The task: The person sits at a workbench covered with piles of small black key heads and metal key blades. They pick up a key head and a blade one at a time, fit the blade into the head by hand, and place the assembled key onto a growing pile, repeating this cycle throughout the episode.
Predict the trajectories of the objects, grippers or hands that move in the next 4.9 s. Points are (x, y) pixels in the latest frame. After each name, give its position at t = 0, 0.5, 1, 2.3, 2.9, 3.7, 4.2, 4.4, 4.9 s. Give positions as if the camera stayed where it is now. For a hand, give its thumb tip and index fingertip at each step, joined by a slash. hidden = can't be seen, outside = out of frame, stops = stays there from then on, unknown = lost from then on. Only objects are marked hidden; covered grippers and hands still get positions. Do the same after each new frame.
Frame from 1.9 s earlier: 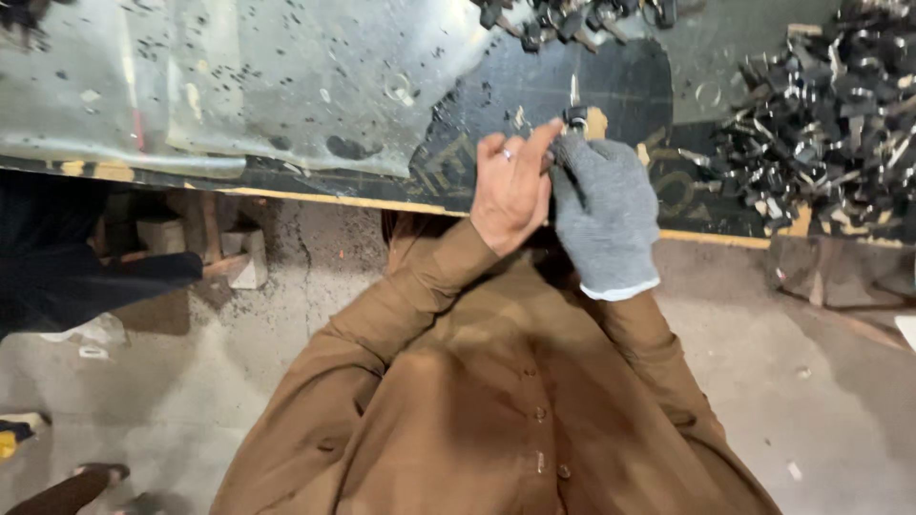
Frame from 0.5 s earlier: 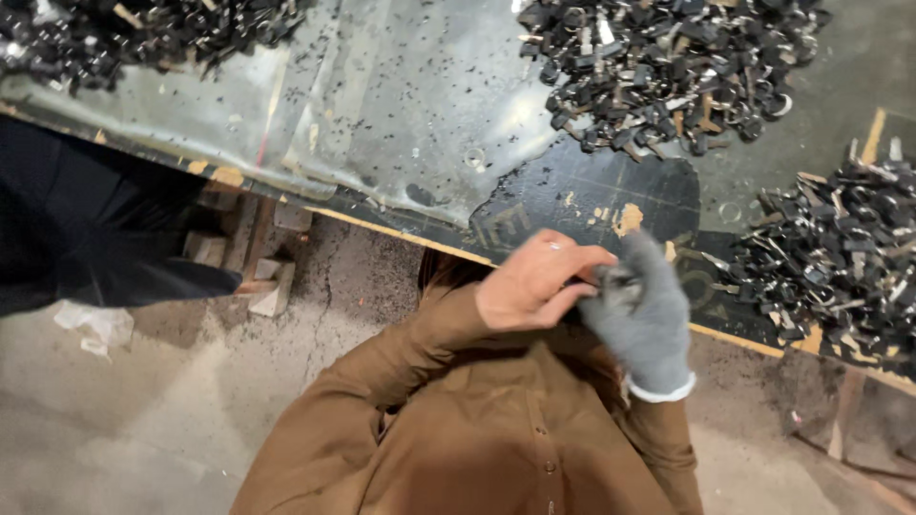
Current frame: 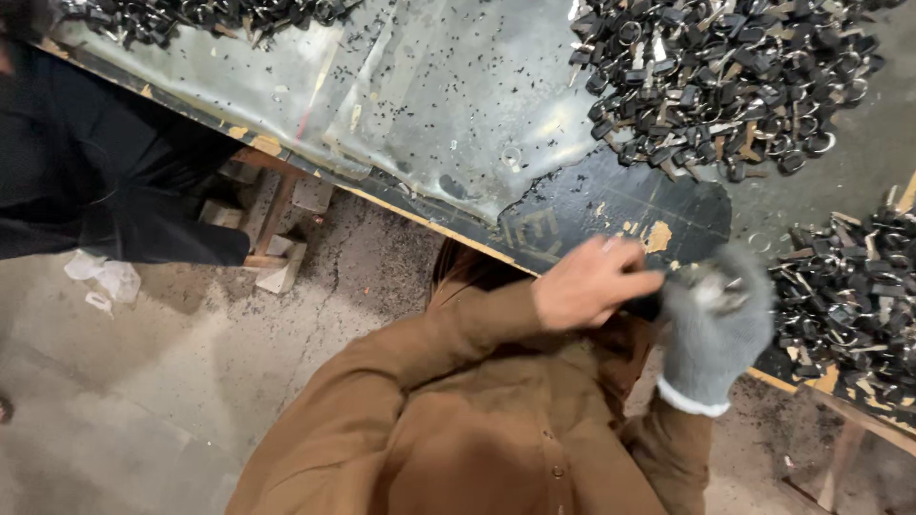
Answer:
trimming knife with taped handle: (711, 292) (709, 312) (706, 332) (686, 280) hidden hidden hidden (632, 280) hidden
black-headed keys on a ring: (640, 265) (640, 247) (615, 323) hidden hidden hidden hidden hidden hidden
black-headed keys on a ring: hidden hidden hidden (638, 246) (647, 250) (643, 235) (643, 234) (625, 231) (612, 248)
left hand: (622, 295)/(649, 282) (608, 261)/(629, 253) (604, 330)/(617, 322) (629, 265)/(653, 254) (603, 272)/(626, 264) (621, 252)/(640, 243) (611, 260)/(636, 222) (588, 249)/(610, 229) (588, 265)/(611, 233)
right hand: (672, 283)/(716, 257) (632, 273)/(644, 250) (746, 333)/(759, 300) (661, 275)/(691, 264) (624, 281)/(635, 270) (627, 265)/(636, 251) (632, 266)/(639, 244) (623, 284)/(638, 265) (612, 291)/(626, 263)

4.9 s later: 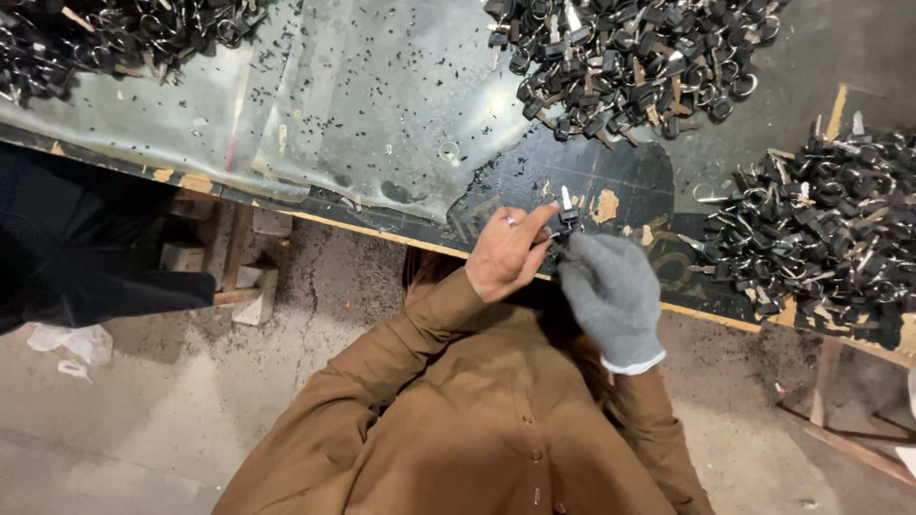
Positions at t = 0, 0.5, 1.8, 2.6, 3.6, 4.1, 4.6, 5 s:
trimming knife with taped handle: hidden hidden (589, 259) (660, 301) (628, 252) (604, 249) (580, 247) hidden
black-headed keys on a ring: hidden hidden hidden hidden (598, 229) (581, 224) (561, 211) (569, 202)
left hand: (545, 244)/(559, 208) (544, 246)/(556, 212) (563, 237)/(568, 223) (541, 189)/(587, 158) (558, 238)/(585, 218) (539, 243)/(555, 232) (529, 234)/(531, 224) (518, 225)/(539, 207)
right hand: (569, 266)/(577, 236) (572, 257)/(578, 236) (587, 269)/(606, 238) (644, 292)/(696, 260) (605, 255)/(646, 222) (571, 254)/(579, 246) (571, 255)/(580, 244) (567, 249)/(577, 237)

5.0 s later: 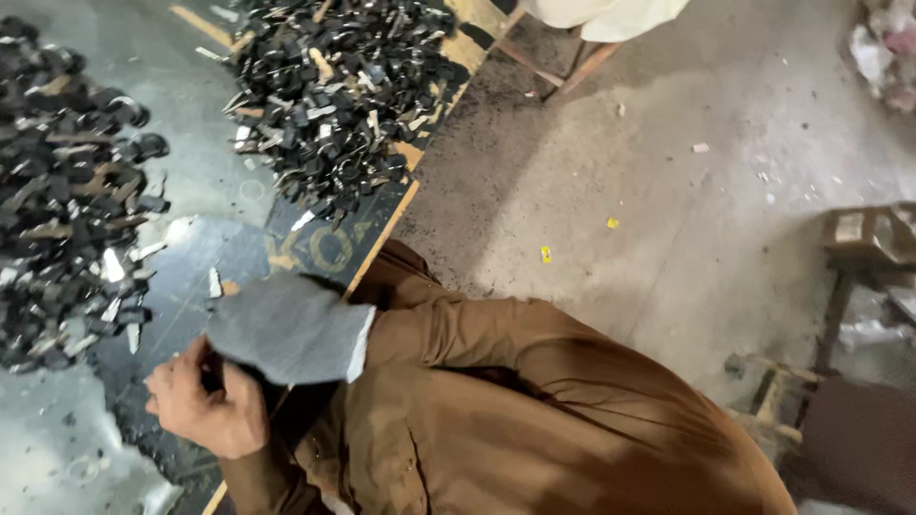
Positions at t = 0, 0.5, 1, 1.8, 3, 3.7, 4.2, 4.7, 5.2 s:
trimming knife with taped handle: hidden hidden hidden (295, 301) (343, 260) (308, 319) (275, 323) (290, 325) (305, 326)
black-headed keys on a ring: (215, 303) (216, 313) (216, 345) hidden hidden hidden hidden hidden hidden
black-headed keys on a ring: hidden hidden hidden hidden hidden (286, 350) (231, 302) (235, 306) (221, 300)
left hand: (223, 367)/(206, 342) (240, 354)/(168, 350) (252, 354)/(196, 356) (305, 364)/(285, 353) (167, 304)/(109, 273) (300, 359)/(246, 340) (246, 326)/(224, 321) (254, 350)/(241, 334) (245, 337)/(224, 322)
right hand: (256, 340)/(244, 327) (240, 347)/(223, 333) (251, 359)/(233, 348) (279, 330)/(247, 295) (329, 292)/(320, 211) (299, 353)/(265, 309) (281, 325)/(244, 299) (267, 333)/(245, 323) (246, 331)/(232, 323)

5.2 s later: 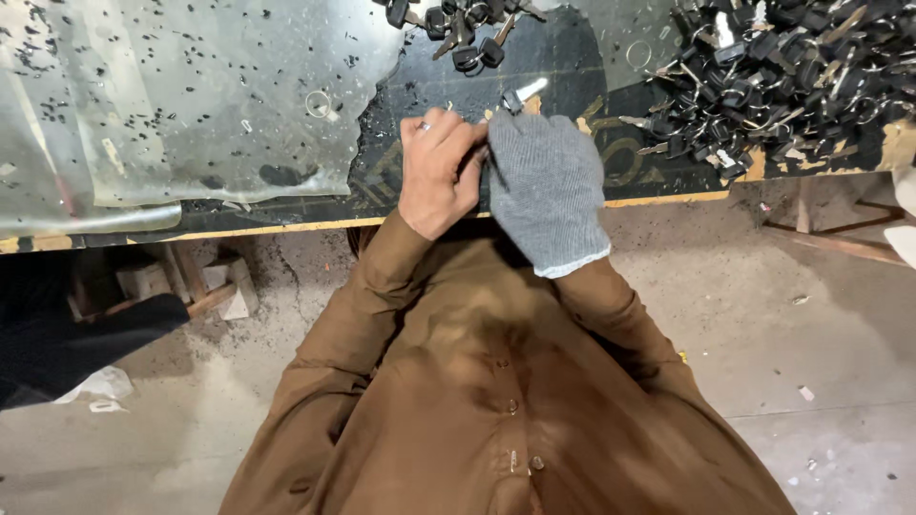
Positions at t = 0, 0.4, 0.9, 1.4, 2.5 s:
trimming knife with taped handle: (540, 199) (542, 209) (584, 123) hidden hidden
black-headed keys on a ring: (505, 107) (503, 209) (504, 110) (491, 125) (501, 105)
left hand: (479, 149)/(489, 125) (511, 221)/(502, 184) (494, 148)/(508, 125) (475, 162)/(489, 145) (468, 135)/(464, 88)
right hand: (498, 151)/(501, 134) (509, 217)/(545, 147) (549, 134)/(593, 89) (502, 168)/(502, 138) (509, 172)/(513, 131)

